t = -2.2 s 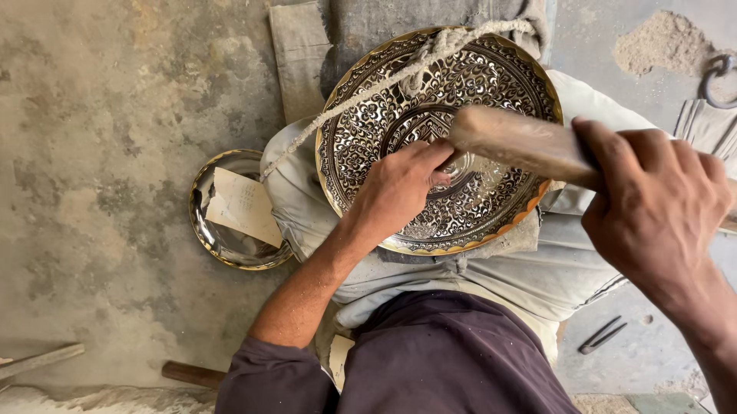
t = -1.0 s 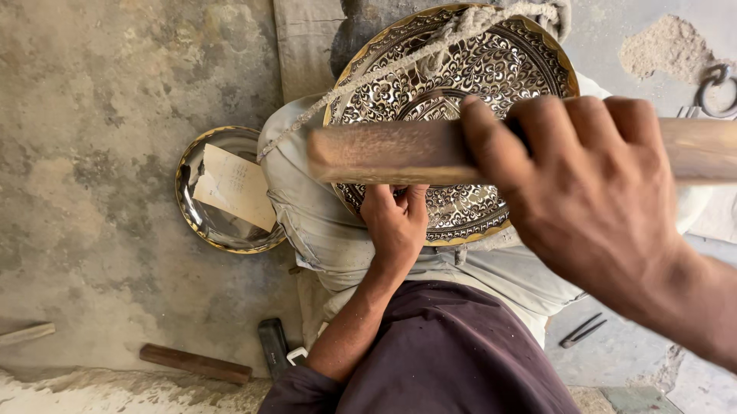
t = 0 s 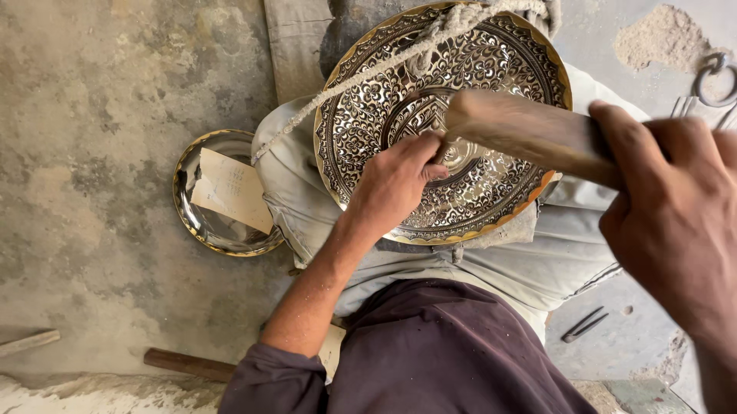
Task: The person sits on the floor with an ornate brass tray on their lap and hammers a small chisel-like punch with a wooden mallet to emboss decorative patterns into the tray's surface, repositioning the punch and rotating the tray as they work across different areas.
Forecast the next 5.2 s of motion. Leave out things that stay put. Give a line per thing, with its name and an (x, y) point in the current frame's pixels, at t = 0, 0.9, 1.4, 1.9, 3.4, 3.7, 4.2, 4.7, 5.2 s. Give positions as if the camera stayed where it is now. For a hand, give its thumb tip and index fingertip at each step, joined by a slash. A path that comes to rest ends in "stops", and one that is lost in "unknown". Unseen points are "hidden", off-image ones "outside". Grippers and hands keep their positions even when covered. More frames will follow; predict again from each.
wooden mallet stick: (576, 147) (620, 148) (613, 129) (584, 129) (628, 163) (658, 198) outside outside (691, 79)
small metal punch: (442, 149) (488, 142) (475, 131) (467, 129) (483, 143) (464, 99) (567, 84) (548, 90) (534, 106)
left hand: (444, 162)/(444, 144) (472, 146)/(499, 130) (465, 149)/(479, 123) (447, 139)/(469, 121) (451, 132)/(487, 128) (482, 115)/(483, 85) (576, 106)/(583, 60) (555, 112)/(563, 75) (543, 122)/(548, 89)
right hand: (619, 175)/(601, 118) (656, 172)/(669, 113) (631, 161)/(650, 103) (598, 156)/(615, 109) (566, 199)/(599, 164) (619, 227)/(654, 200) outside outside outside

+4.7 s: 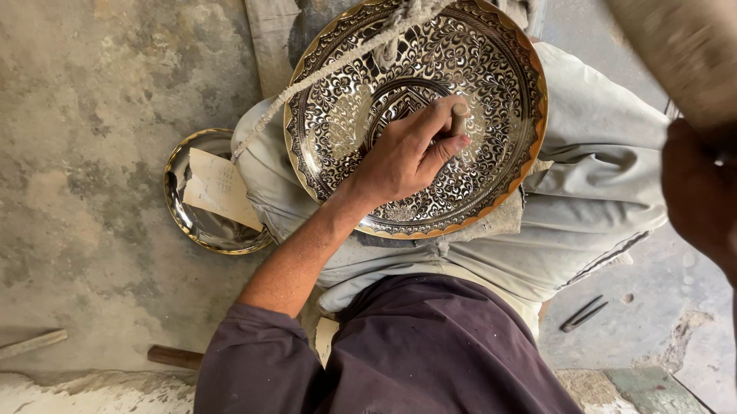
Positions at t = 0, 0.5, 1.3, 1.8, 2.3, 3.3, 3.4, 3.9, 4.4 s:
wooden mallet stick: (685, 63) (576, 117) (582, 107) (587, 113) (591, 119) (608, 138) (539, 151) (536, 150) (565, 150)
small metal punch: (457, 121) (445, 137) (451, 132) (451, 139) (451, 144) (447, 148) (442, 151) stops
left hand: (466, 142)/(468, 107) (454, 152)/(455, 121) (454, 152)/(458, 119) (454, 160)/(459, 128) (448, 165)/(456, 131) (443, 170)/(456, 139) (443, 169)/(456, 137) (433, 170)/(449, 135) (430, 167)/(448, 135)
right hand: (648, 143)/(690, 97) (636, 130)/(647, 76) (610, 133)/(616, 87) (598, 146)/(624, 100) (578, 151)/(607, 109) (566, 167)/(588, 131) (567, 170)/(575, 136) (535, 172)/(556, 135) (517, 173)/(552, 132)

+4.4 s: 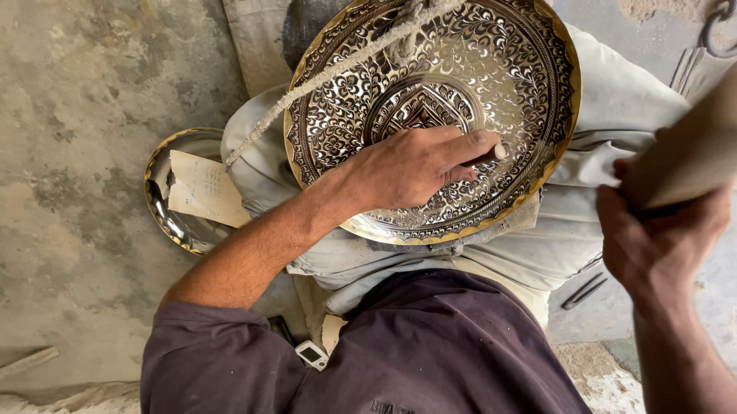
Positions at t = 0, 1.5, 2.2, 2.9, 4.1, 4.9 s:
ornate brass tray: (432, 116) (425, 128) (415, 112) stops
wooden mallet stick: (679, 155) (607, 38) outside (661, 116) (636, 122) (682, 105)
small metal punch: (487, 155) (230, 208) (476, 135) (475, 138) (474, 144) (480, 132)
left hand: (476, 177)/(502, 137) (261, 214)/(239, 196) (501, 150)/(484, 130) (497, 151)/(480, 130) (488, 157)/(480, 123) (491, 155)/(485, 121)
right hand: (602, 184)/(659, 131) (588, 103)/(652, 45) outside outside (706, 147)/(717, 95) (727, 155)/outside

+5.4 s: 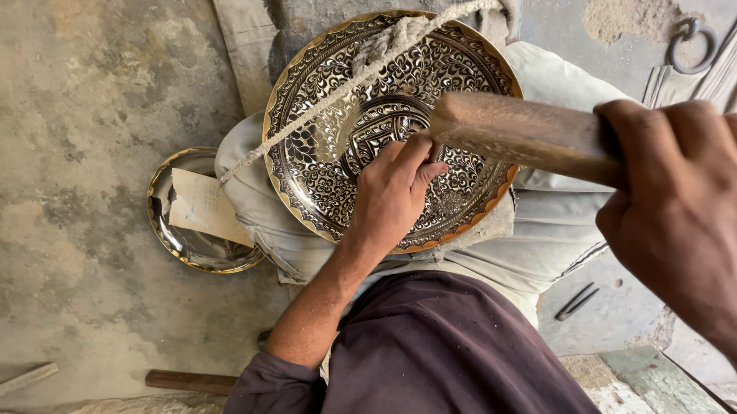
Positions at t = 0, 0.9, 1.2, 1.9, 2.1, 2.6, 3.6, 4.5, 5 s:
wooden mallet stick: (564, 141) (583, 109) (563, 135) (594, 124) (647, 112) (608, 145) (566, 134) (607, 131) (554, 171)
small metal punch: (436, 149) (434, 142) (435, 149) (436, 145) (439, 143) (407, 146) (437, 151) (444, 152) (438, 155)
left hand: (446, 165)/(435, 141) (442, 163)/(434, 134) (444, 167)/(438, 139) (443, 166)/(440, 129) (443, 169)/(444, 129) (431, 166)/(419, 147) (435, 168)/(439, 143) (432, 176)/(442, 148) (428, 175)/(443, 148)
right hand: (626, 172)/(613, 112) (619, 155)/(631, 95) (616, 163)/(620, 104) (646, 157)/(643, 86) (640, 160)/(643, 97) (635, 169)/(641, 114) (590, 160)/(604, 110) (562, 163)/(603, 129) (581, 188)/(578, 149)

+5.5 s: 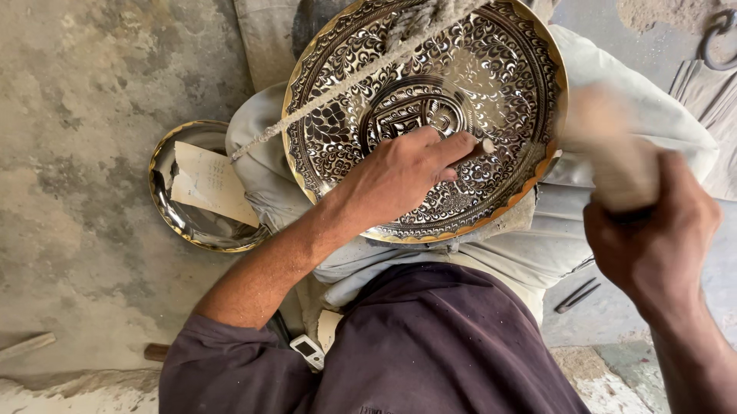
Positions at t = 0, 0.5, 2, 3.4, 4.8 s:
wooden mallet stick: (622, 167) (603, 166) (605, 196) (588, 183) outside
small metal punch: (477, 151) (476, 156) (469, 163) (285, 133) (280, 163)
left hand: (453, 171)/(473, 145) (440, 163)/(467, 150) (430, 165)/(462, 156) (328, 139)/(305, 127) (329, 171)/(298, 152)
right hand: (602, 191)/(627, 148) (585, 201)/(607, 167) (548, 222)/(602, 194) (529, 214)/(576, 187) (667, 110)/(730, 56)

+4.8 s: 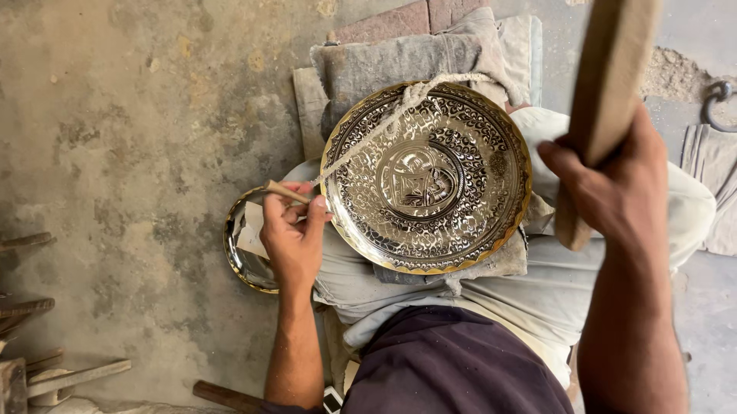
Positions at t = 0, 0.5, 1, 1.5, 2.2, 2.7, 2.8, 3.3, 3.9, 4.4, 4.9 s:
wooden mallet stick: (602, 109) (642, 209) (575, 121) (532, 153) (528, 158) (532, 144) (528, 173) (527, 172) (531, 181) (545, 156) (522, 192)
small metal punch: (288, 193) (401, 183) (438, 174) (436, 175) (436, 180) (439, 182) (442, 183) (441, 183) (441, 187) (442, 185) (438, 192)
left hand: (320, 200)/(301, 187) (420, 189)/(405, 173) (454, 184)/(443, 169) (450, 185)/(438, 174) (449, 192)/(439, 173) (451, 196)/(441, 171) (452, 196)/(443, 169) (452, 196)/(444, 175) (450, 200)/(443, 177) (450, 200)/(444, 178) (444, 201)/(439, 181)
right hand: (548, 148)/(586, 110) (599, 242)/(626, 211) (599, 152)/(607, 102) (555, 147)/(545, 120) (560, 175)/(547, 122) (562, 171)/(548, 130) (570, 177)/(549, 132) (564, 184)/(553, 139) (573, 194)/(563, 153) (572, 191)/(565, 147) (558, 206)/(550, 164)

